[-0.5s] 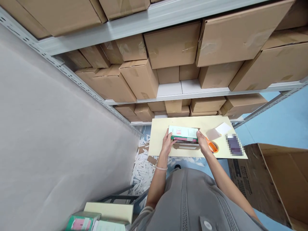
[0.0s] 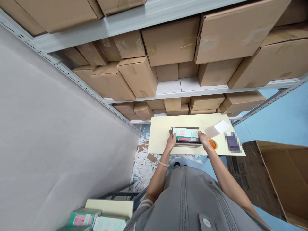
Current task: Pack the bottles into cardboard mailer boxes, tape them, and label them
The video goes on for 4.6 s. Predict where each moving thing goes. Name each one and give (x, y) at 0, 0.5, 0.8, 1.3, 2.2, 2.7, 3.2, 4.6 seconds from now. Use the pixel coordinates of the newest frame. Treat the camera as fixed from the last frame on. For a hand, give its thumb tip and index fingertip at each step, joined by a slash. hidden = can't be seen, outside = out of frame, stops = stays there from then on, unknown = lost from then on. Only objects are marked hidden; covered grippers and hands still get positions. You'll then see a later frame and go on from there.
left hand: (176, 135)/(177, 134) (180, 140)/(177, 137) (179, 139)/(178, 137) (177, 135)/(177, 131) (180, 144)/(180, 141) (176, 139)/(176, 135) (175, 138)/(171, 125) (189, 146)/(190, 137)
right hand: (198, 132)/(195, 133) (196, 135)/(194, 136) (197, 137)/(195, 137) (200, 135)/(199, 129) (197, 143)/(197, 136) (198, 140)/(196, 133) (198, 139)/(201, 126) (199, 144)/(197, 135)

